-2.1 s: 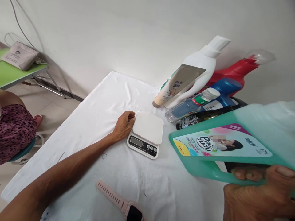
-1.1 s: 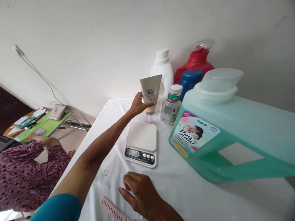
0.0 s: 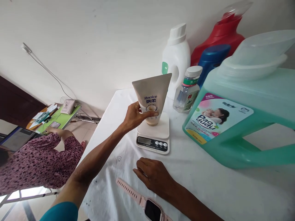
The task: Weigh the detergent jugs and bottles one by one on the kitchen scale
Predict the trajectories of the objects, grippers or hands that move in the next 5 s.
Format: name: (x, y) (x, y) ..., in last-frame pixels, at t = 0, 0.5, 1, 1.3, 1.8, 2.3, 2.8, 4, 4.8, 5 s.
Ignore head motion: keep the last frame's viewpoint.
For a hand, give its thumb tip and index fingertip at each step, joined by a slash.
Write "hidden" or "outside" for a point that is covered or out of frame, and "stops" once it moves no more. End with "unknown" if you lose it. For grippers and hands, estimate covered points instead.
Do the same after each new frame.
beige Rejoice conditioner tube: (152, 99) (151, 98) (153, 98) (153, 98) (153, 98) (153, 98) (145, 93) (126, 72) stops
small clear bottle with green label: (187, 90) (187, 90) (187, 90) (187, 90) (187, 90) (187, 90) (187, 90) (187, 90) (186, 86) (173, 82)
left hand: (158, 113)/(154, 108) (153, 108)/(152, 106) (131, 112)/(136, 119) (133, 113)/(137, 119) (133, 113)/(137, 119) (157, 120)/(152, 112) (151, 111)/(147, 107) (134, 82)/(126, 82) (195, 97)/(182, 92) (182, 90)/(171, 85)

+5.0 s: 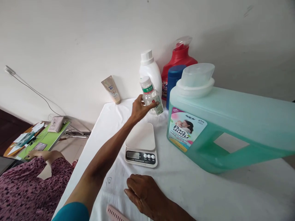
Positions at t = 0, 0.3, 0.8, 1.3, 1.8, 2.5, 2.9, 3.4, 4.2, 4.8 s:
small clear bottle with green label: (151, 96) (136, 108) (137, 118) (137, 119) (137, 119) (137, 119) (137, 119) (135, 119) (122, 92) (119, 91)
left hand: (159, 103)/(150, 99) (143, 119)/(137, 108) (142, 130)/(137, 120) (118, 118)/(127, 121) (120, 124)/(125, 128) (121, 124)/(126, 128) (119, 126)/(120, 120) (144, 129)/(133, 123) (129, 96)/(120, 93) (156, 87)/(151, 85)

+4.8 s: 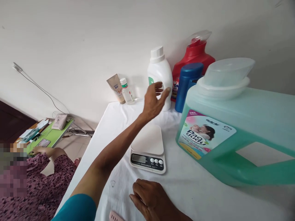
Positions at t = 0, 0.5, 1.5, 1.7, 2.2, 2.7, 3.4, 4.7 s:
white detergent jug: (159, 76) (152, 79) (131, 86) (134, 101) (137, 106) (137, 109) stops

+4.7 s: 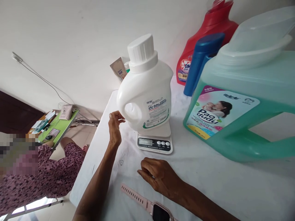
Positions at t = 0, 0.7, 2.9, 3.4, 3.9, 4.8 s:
white detergent jug: (145, 91) (143, 90) (134, 74) stops
large green detergent jug: (244, 96) (244, 96) (256, 103) (213, 110) (248, 83) (139, 92)
left hand: (110, 114)/(123, 116) (127, 93)/(122, 107) unknown

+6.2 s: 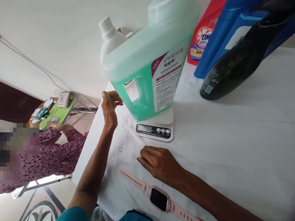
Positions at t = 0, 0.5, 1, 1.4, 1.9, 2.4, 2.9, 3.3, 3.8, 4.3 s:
large green detergent jug: (150, 64) (150, 64) (150, 64) (150, 64) (149, 73) (124, 67) (107, 77) (111, 74) stops
left hand: (103, 92)/(120, 96) (118, 102)/(126, 109) (118, 102)/(127, 109) (106, 93)/(121, 96) (125, 69)/(129, 87) (89, 56)/(98, 86) (88, 66)/(90, 86) (90, 66)/(94, 84) (107, 62)/(91, 60) outside/(263, 24)
right hand: (140, 155)/(146, 163) (158, 139)/(158, 130) (167, 134)/(169, 123) (185, 125)/(186, 127) (187, 124)/(186, 126) (188, 124)/(186, 127) (186, 124)/(186, 126) (187, 123)/(185, 127) (189, 123)/(186, 127) (191, 123)/(188, 127)

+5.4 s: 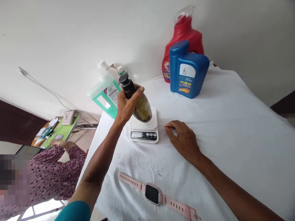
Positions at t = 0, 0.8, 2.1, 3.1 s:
left hand: (143, 86)/(141, 90) (141, 93)/(139, 96) (118, 113)/(127, 116) (121, 114)/(129, 119)
right hand: (166, 127)/(166, 129) (166, 127)/(166, 130) (165, 128)/(165, 131) (137, 124)/(152, 105)

